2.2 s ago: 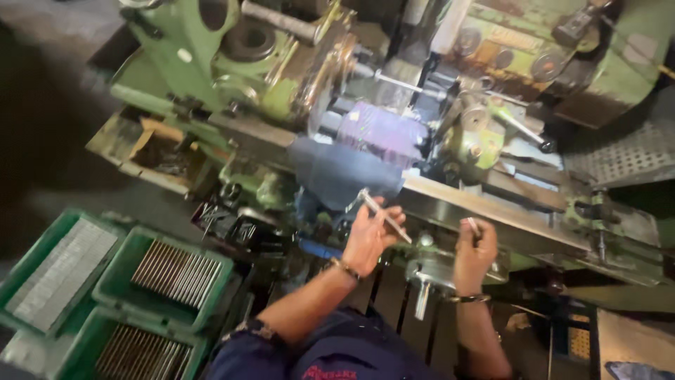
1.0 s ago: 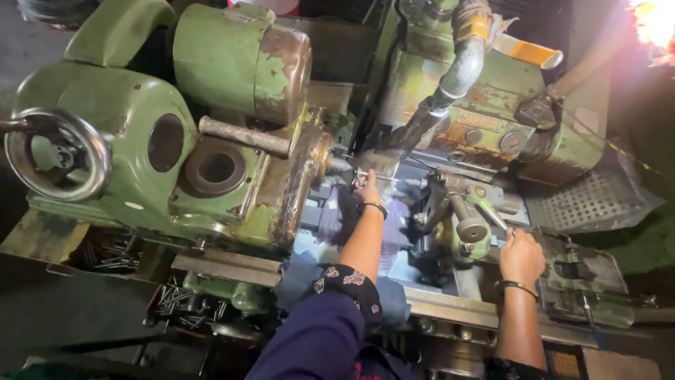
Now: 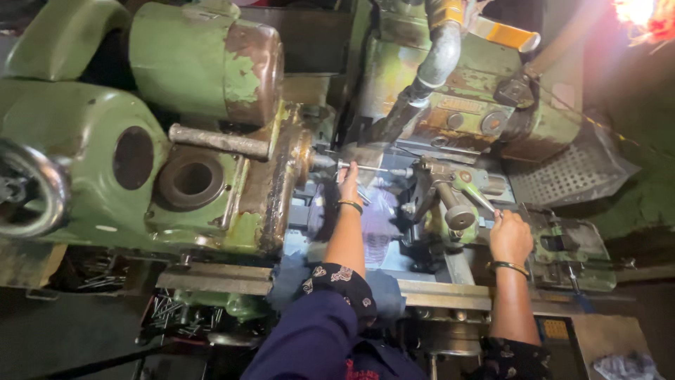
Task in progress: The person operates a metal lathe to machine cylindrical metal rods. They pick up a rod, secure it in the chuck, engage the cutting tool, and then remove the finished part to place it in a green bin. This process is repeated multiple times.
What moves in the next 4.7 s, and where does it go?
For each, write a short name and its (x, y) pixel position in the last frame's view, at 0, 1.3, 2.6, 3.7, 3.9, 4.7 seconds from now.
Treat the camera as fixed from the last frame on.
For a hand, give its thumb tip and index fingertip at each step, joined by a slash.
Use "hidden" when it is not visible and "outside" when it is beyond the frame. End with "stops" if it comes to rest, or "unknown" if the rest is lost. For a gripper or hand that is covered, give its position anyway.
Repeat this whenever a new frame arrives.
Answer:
steel rod: (370, 169) (383, 161) hidden hidden hidden hidden
steel rod: (359, 193) (405, 196) outside outside outside outside
small metal key wrench: hidden hidden (332, 350) (279, 363) (290, 379) (297, 378)
tailstock lever with black knob: (480, 197) (497, 187) stops
left hand: (354, 158)/(352, 156) (389, 167)/(386, 155) (323, 362)/(308, 362) outside/(223, 376) (198, 370)/(200, 355) (187, 369)/(216, 365)
right hand: (497, 212)/(503, 218) (500, 291)/(503, 282) (336, 333)/(330, 348) (276, 342)/(275, 341) (288, 358)/(287, 357) (290, 358)/(290, 357)

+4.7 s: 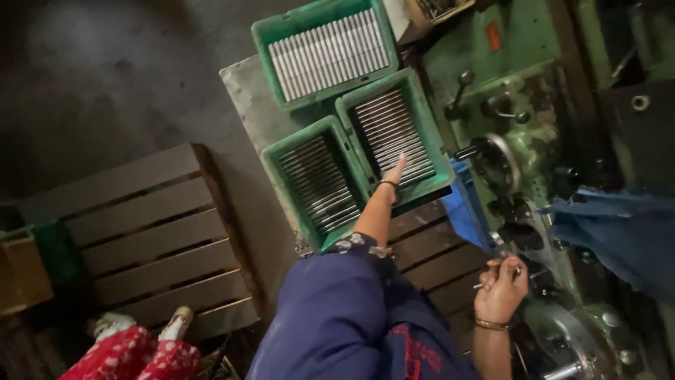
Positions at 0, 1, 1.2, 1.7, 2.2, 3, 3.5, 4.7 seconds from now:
steel rod: hidden (328, 197) (326, 199) (329, 188) (409, 195) (557, 316) (567, 352) outside
metal ring clamp (drive dog): (497, 240) (486, 217) (486, 224) (483, 229) (498, 232) (559, 315) (563, 343) (572, 375)
small metal key wrench: (491, 272) (489, 251) (491, 257) (491, 261) (506, 258) (567, 335) (560, 357) outside
left hand: (405, 150)/(398, 167) (333, 203)/(334, 195) (330, 201)/(329, 195) (329, 190)/(328, 192) (413, 159)/(410, 168) (577, 293)/(573, 317) (590, 338)/(567, 352) outside
right hand: (510, 260)/(506, 258) (505, 236)/(502, 234) (507, 244)/(502, 242) (506, 247)/(500, 243) (521, 253)/(513, 246) (567, 342)/(567, 332) (566, 374)/(554, 354) outside

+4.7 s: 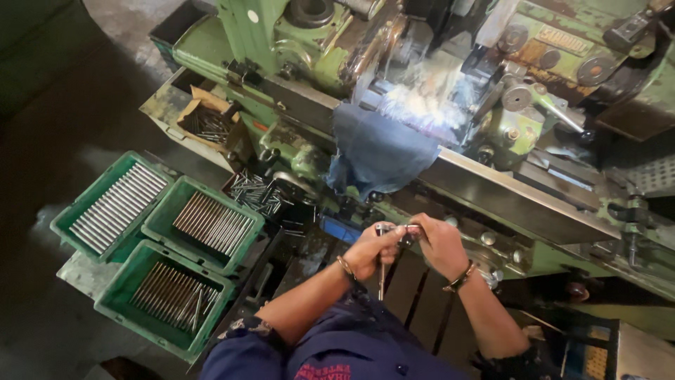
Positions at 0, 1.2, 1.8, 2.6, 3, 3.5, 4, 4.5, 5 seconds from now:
steel rod: hidden (445, 73) (445, 73) (445, 73) (439, 74) (431, 75) (424, 75) (422, 84) (420, 92)
steel rod: (381, 266) (342, 233) (446, 75) (443, 94) (444, 96) (442, 94) (437, 79) (431, 89) (433, 92)
metal ring clamp (drive dog): hidden (415, 63) (415, 63) (415, 63) (415, 63) (415, 63) (390, 72) hidden hidden
metal ring clamp (drive dog): (381, 229) (319, 221) (425, 56) (422, 84) (422, 85) (421, 83) (417, 73) (413, 81) (411, 83)
small metal key wrench: (409, 227) (463, 205) hidden hidden hidden hidden hidden hidden hidden
tailstock lever with black knob: (563, 117) (563, 117) (547, 124) (541, 127) (539, 126) (539, 124) (532, 124) (532, 117) (529, 117)
left hand: (398, 224)/(391, 234) (336, 222)/(340, 221) (442, 64)/(443, 70) (435, 84)/(437, 91) (436, 85)/(435, 91) (435, 82)/(436, 89) (431, 71)/(431, 78) (427, 77)/(427, 85) (424, 82)/(426, 87)
right hand: (414, 232)/(413, 225) (460, 202)/(460, 202) (567, 129)/(569, 137) (558, 147)/(564, 150) (557, 147)/(562, 152) (556, 146)/(562, 151) (548, 149)/(554, 158) stops

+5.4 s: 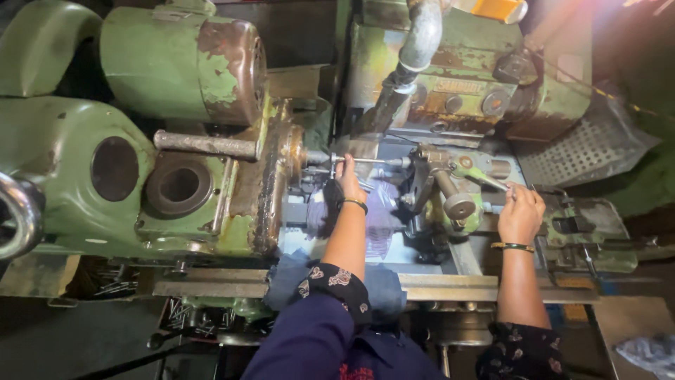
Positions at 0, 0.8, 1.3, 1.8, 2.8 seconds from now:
steel rod: (360, 184) (414, 275) (404, 338) (333, 362) outside
steel rod: (367, 160) (392, 173) (392, 173) hidden hidden
metal ring clamp (drive dog): hidden (407, 240) (398, 333) (332, 356) outside
metal ring clamp (drive dog): (334, 159) (369, 174) (369, 174) hidden hidden
tailstock lever with black knob: (488, 179) (508, 190) (508, 190) (508, 190) hidden
left hand: (347, 154)/(350, 154) (431, 255)/(411, 222) (416, 339)/(404, 325) (348, 353)/(335, 352) outside
right hand: (511, 193)/(510, 186) (499, 297)/(493, 304) (478, 292)/(469, 287) (366, 329)/(350, 332) (273, 379)/outside

